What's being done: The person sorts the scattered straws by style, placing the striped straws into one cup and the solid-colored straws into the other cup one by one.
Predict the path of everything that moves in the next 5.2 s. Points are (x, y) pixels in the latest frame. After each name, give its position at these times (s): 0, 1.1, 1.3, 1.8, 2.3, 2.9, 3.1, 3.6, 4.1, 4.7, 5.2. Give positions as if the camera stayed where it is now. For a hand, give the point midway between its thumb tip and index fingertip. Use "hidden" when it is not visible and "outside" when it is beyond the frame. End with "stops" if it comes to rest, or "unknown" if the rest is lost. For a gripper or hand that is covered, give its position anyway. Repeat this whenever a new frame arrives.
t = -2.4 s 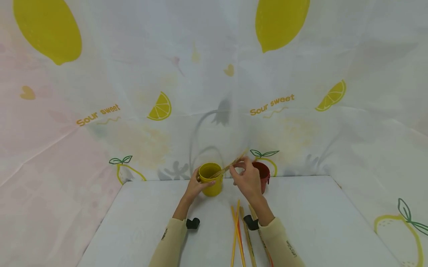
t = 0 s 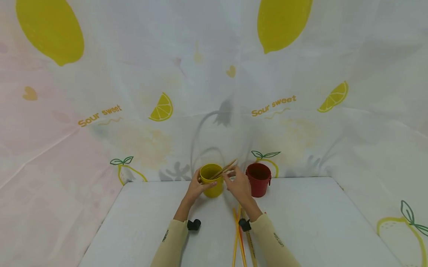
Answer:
brown paper-wrapped straw: (249, 240) (249, 240) (249, 240) (249, 240) (249, 240) (251, 240) (252, 240) (254, 239) (255, 235) (254, 227) (248, 211)
right hand: (222, 173) (235, 190) (236, 196) (238, 207) (242, 217) (243, 224) (244, 224) (245, 223) (244, 217) (244, 205) (243, 192)

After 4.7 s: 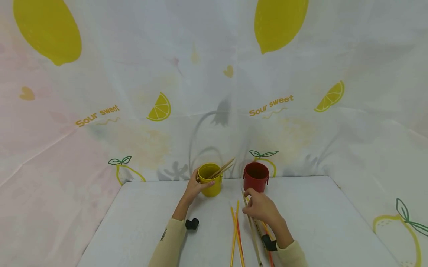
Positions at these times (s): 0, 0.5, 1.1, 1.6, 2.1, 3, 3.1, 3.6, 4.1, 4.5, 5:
brown paper-wrapped straw: (252, 225) (246, 210) (239, 190) (238, 177) (238, 168) (235, 167) (234, 167) (230, 169) (227, 171) (224, 172) (222, 172)
right hand: (242, 204) (241, 192) (241, 179) (240, 172) (240, 167) (235, 168) (235, 168) (232, 170) (229, 169) (225, 171) (223, 173)

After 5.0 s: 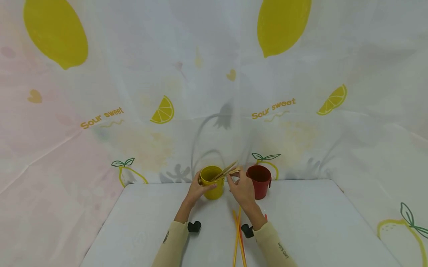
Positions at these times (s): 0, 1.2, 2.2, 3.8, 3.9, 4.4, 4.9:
right hand: (225, 175) (231, 177) (239, 203) (256, 226) (256, 225) (254, 223) (251, 219)

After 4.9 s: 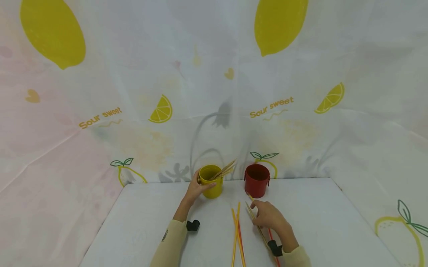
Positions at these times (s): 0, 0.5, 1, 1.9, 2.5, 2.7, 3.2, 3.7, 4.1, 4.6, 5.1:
brown paper-wrapped straw: (261, 233) (259, 226) (250, 213) (237, 190) (235, 177) (235, 176) (235, 169) (227, 173) (223, 174) (221, 175) (220, 176)
right hand: (250, 217) (247, 209) (241, 197) (237, 181) (236, 175) (236, 174) (235, 171) (229, 173) (226, 173) (225, 174) (222, 179)

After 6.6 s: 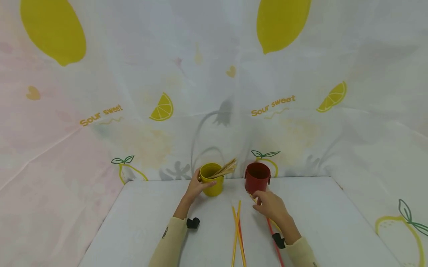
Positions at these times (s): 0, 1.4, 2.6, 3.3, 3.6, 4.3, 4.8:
left hand: (206, 175) (204, 175) (226, 188) (247, 174) (251, 174) (255, 173) (255, 173)
right hand: (250, 205) (264, 218) stops

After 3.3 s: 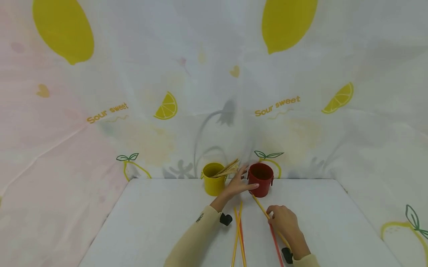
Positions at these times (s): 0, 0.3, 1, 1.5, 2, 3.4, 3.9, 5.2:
yellow plastic straw: (277, 227) (277, 227) (277, 227) (277, 226) (276, 225) (282, 183) (287, 162) (275, 173)
right hand: (265, 220) (265, 220) (265, 221) (265, 220) (270, 223) (280, 180) (285, 162) (273, 173)

